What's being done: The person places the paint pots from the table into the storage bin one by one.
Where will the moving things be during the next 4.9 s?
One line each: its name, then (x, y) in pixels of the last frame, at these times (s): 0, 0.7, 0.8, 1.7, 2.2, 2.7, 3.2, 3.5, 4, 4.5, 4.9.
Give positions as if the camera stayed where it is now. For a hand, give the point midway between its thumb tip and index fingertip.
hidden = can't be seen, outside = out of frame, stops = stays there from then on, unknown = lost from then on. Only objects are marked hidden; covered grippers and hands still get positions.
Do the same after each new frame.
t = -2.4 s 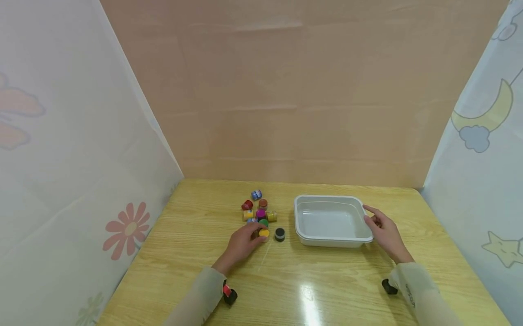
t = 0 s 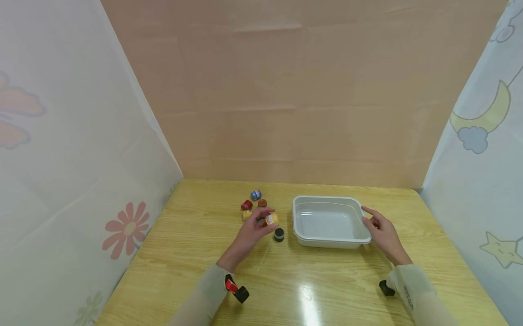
yellow paint pot: (272, 219) (294, 213) (299, 213) (326, 210) (334, 208) (340, 210) (341, 213) (340, 216) (341, 218) (341, 225) (339, 229)
left hand: (279, 220) (302, 215) (306, 214) (335, 212) (343, 210) (349, 212) (348, 216) (347, 219) (349, 221) (346, 229) (344, 232)
right hand: (370, 214) (371, 218) (371, 219) (369, 220) (369, 221) stops

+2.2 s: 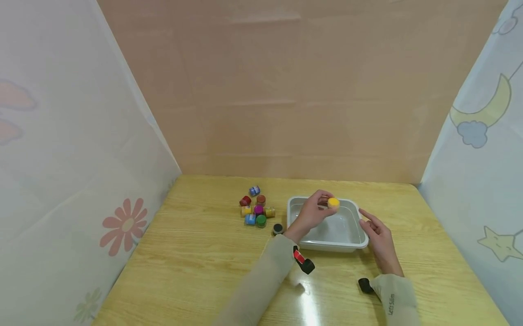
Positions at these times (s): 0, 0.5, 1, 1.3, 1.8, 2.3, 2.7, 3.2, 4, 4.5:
yellow paint pot: (333, 204) (339, 206) (340, 209) (339, 212) (340, 214) (340, 221) (338, 224) (337, 224) (340, 220) (340, 221)
left hand: (342, 206) (348, 208) (347, 212) (347, 214) (348, 216) (345, 224) (343, 227) (343, 228) (346, 222) (345, 222)

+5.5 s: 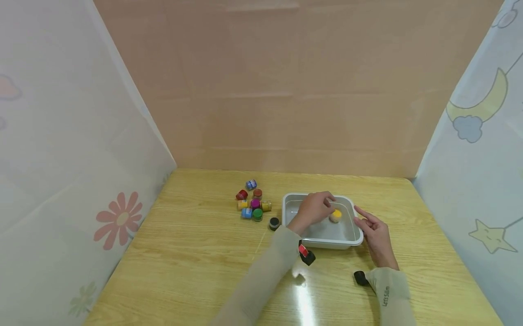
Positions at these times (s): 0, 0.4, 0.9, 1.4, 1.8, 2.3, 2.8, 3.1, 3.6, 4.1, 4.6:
black paint pot: (274, 223) (274, 223) (274, 223) (274, 223) (274, 223) (274, 223) (274, 221) (273, 222) (269, 214) (277, 208) (293, 210)
left hand: (341, 207) (327, 201) (289, 204) (277, 216) (278, 221) (282, 225) (282, 226) (281, 225) (278, 216) (285, 209) (302, 212)

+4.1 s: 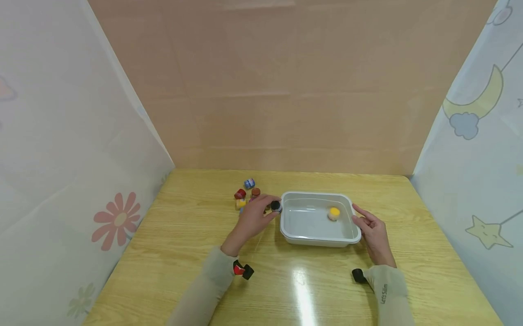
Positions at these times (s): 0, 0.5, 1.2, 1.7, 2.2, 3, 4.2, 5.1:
black paint pot: (275, 206) (291, 208) (314, 211) (327, 214) (331, 217) (331, 221) (335, 220) (336, 221)
left hand: (283, 208) (300, 211) (325, 215) (339, 219) (342, 222) (341, 226) (339, 220) (340, 219)

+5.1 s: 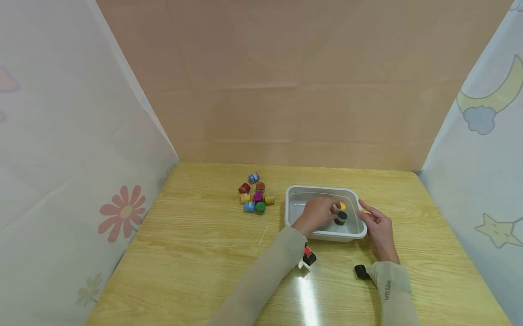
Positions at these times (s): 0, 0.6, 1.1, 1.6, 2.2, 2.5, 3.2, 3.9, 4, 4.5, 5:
green paint pot: (260, 207) (260, 207) (260, 207) (260, 207) (260, 207) (260, 207) (259, 211) (262, 213) (264, 213) (266, 208) (276, 208)
left hand: (345, 215) (331, 201) (303, 190) (274, 197) (266, 207) (266, 208) (268, 213) (271, 217) (271, 217) (275, 212) (287, 211)

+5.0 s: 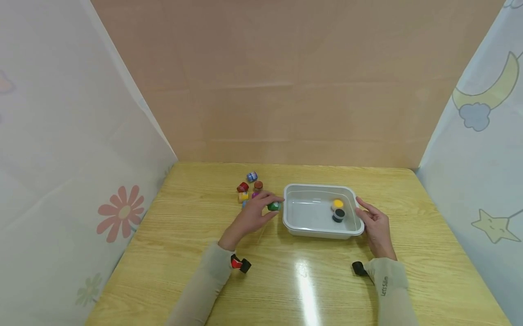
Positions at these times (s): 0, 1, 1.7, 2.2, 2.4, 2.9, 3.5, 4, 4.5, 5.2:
green paint pot: (274, 206) (298, 210) (318, 211) (328, 214) (332, 214) (336, 215) (340, 219) (341, 221) stops
left hand: (284, 209) (309, 214) (330, 215) (340, 217) (343, 217) (347, 221) (350, 225) stops

